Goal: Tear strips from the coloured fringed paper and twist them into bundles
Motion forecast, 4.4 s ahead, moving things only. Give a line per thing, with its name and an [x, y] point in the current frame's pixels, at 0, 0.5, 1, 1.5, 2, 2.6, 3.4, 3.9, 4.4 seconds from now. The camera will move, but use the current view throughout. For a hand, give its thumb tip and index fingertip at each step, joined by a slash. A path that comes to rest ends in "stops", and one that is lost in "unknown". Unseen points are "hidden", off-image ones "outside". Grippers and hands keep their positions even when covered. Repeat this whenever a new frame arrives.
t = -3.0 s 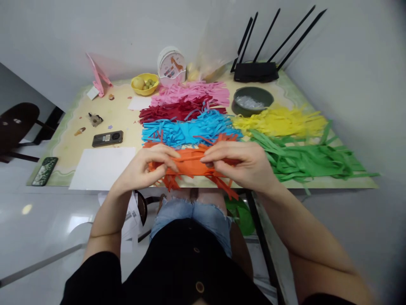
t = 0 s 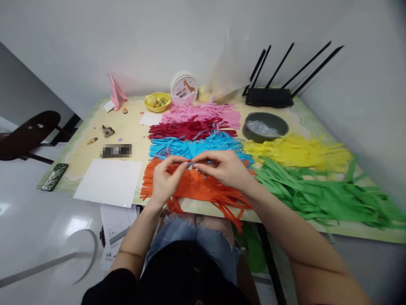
orange fringed paper sheet: [189, 176] [180, 182] [180, 187] [181, 188] [180, 191] [180, 191] [98, 141] [108, 139] [108, 139]
small clear tie: [192, 164] [177, 175] [175, 179] hidden hidden hidden hidden hidden hidden
left hand: [188, 162]/[188, 162] [173, 175]/[174, 175] [175, 181]/[170, 182] [178, 185]/[172, 181] [175, 186]/[173, 182] [174, 186]/[174, 182] [99, 133]/[98, 133] [189, 161]/[191, 159] [185, 162]/[179, 160]
right hand: [192, 167]/[190, 166] [174, 178]/[177, 177] [174, 180]/[176, 180] [174, 185]/[176, 183] [171, 182]/[173, 185] [176, 182]/[177, 184] [212, 154]/[209, 153] [210, 160]/[208, 159] [199, 164]/[192, 159]

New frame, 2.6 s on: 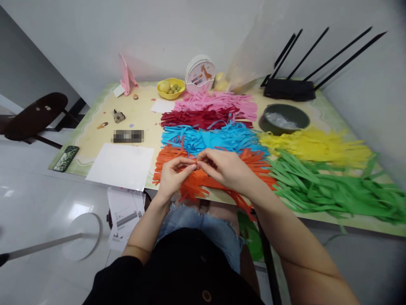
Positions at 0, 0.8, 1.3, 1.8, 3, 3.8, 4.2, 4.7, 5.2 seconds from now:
orange fringed paper sheet: [195, 176] [110, 124] [119, 123] stops
blue fringed paper sheet: hidden hidden hidden hidden [218, 139] [206, 138] [168, 91] [196, 139] [227, 140]
left hand: [198, 167]/[195, 165] [114, 114]/[113, 113] [203, 148]/[205, 147] [199, 149]/[192, 147] [213, 146]/[210, 145] [201, 126]/[203, 125] [149, 72]/[159, 74] [203, 127]/[206, 124] [202, 130]/[205, 129]
right hand: [200, 163]/[200, 166] [233, 140]/[228, 139] [225, 148]/[222, 148] [213, 152]/[206, 147] [226, 145]/[223, 146] [209, 147]/[208, 142] [218, 139]/[220, 127] [208, 141]/[210, 117] [264, 136]/[255, 138]

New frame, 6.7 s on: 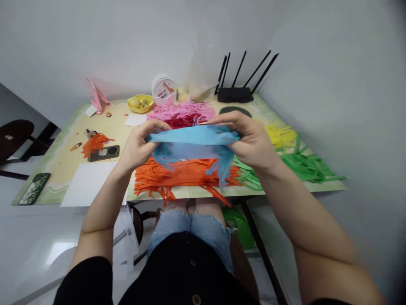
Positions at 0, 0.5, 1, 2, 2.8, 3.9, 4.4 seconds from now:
blue fringed paper sheet: [192, 142] [193, 147] [196, 153] [191, 144] [189, 147] [191, 151] [193, 145]
left hand: [159, 143]/[172, 134] [159, 147]/[168, 145] [171, 153]/[182, 142] [179, 143]/[170, 148] [171, 154]/[169, 157] [167, 150]/[172, 149] [175, 152]/[174, 147]
right hand: [214, 140]/[207, 130] [220, 136]/[225, 141] [220, 141]/[224, 148] [204, 140]/[210, 143] [220, 149]/[206, 152] [215, 144]/[209, 144] [212, 149]/[207, 142]

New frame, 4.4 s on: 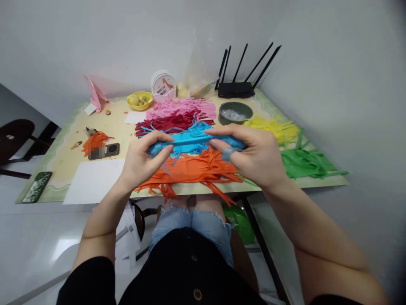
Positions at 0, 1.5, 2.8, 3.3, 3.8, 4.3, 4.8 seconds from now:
blue fringed paper sheet: [192, 141] [198, 142] [184, 116] [175, 135] [173, 138] [175, 142] [181, 133]
left hand: [174, 148]/[173, 144] [186, 143]/[188, 146] [178, 106]/[178, 109] [174, 122]/[169, 124] [171, 125]/[166, 128] [174, 127]/[169, 132] [190, 119]/[185, 123]
right hand: [211, 145]/[205, 138] [232, 153]/[211, 148] [200, 109]/[197, 110] unknown

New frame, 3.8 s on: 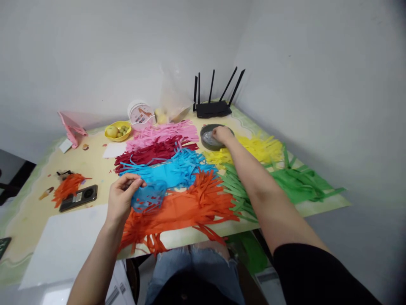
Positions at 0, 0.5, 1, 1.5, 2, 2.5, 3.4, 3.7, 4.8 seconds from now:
blue fringed paper sheet: [148, 194] [150, 199] [156, 189] [165, 208] [157, 211] [159, 221] [163, 228] [165, 229] [161, 235]
small clear tie: hidden hidden [191, 143] [168, 198] [158, 206] [157, 209] [161, 216] [163, 219] hidden
left hand: [143, 179]/[139, 180] [148, 183]/[144, 185] [163, 175]/[159, 175] [169, 198]/[165, 198] [156, 208]/[158, 208] [156, 211]/[155, 213] [160, 216]/[158, 218] [162, 217]/[161, 219] [158, 230]/[159, 221]
right hand: [210, 137]/[213, 135] [204, 142]/[207, 139] [196, 143]/[195, 140] [169, 205]/[171, 192] [157, 212]/[160, 206] [156, 214]/[159, 208] [159, 223]/[163, 211] [160, 228]/[164, 214] [151, 231]/[156, 227]

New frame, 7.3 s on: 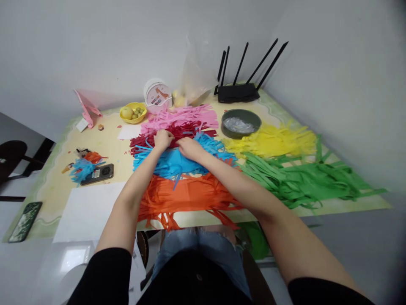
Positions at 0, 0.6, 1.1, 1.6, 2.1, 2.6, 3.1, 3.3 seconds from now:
dark red fringed paper sheet: [174, 137] [166, 132] [124, 107] [153, 148] [189, 179] [199, 195] [203, 213] [198, 215]
left hand: [173, 138]/[173, 138] [154, 120]/[156, 118] [95, 93]/[97, 92] [154, 144]/[157, 143] [177, 182]/[176, 174] [179, 193]/[164, 182] [151, 207]/[163, 211] [149, 220]/[159, 210]
right hand: [180, 146]/[177, 144] [169, 140]/[171, 134] [177, 127]/[178, 127] [164, 158]/[163, 133] [207, 172]/[197, 169] [223, 189]/[223, 189] [245, 205]/[233, 216] [256, 210]/[229, 223]

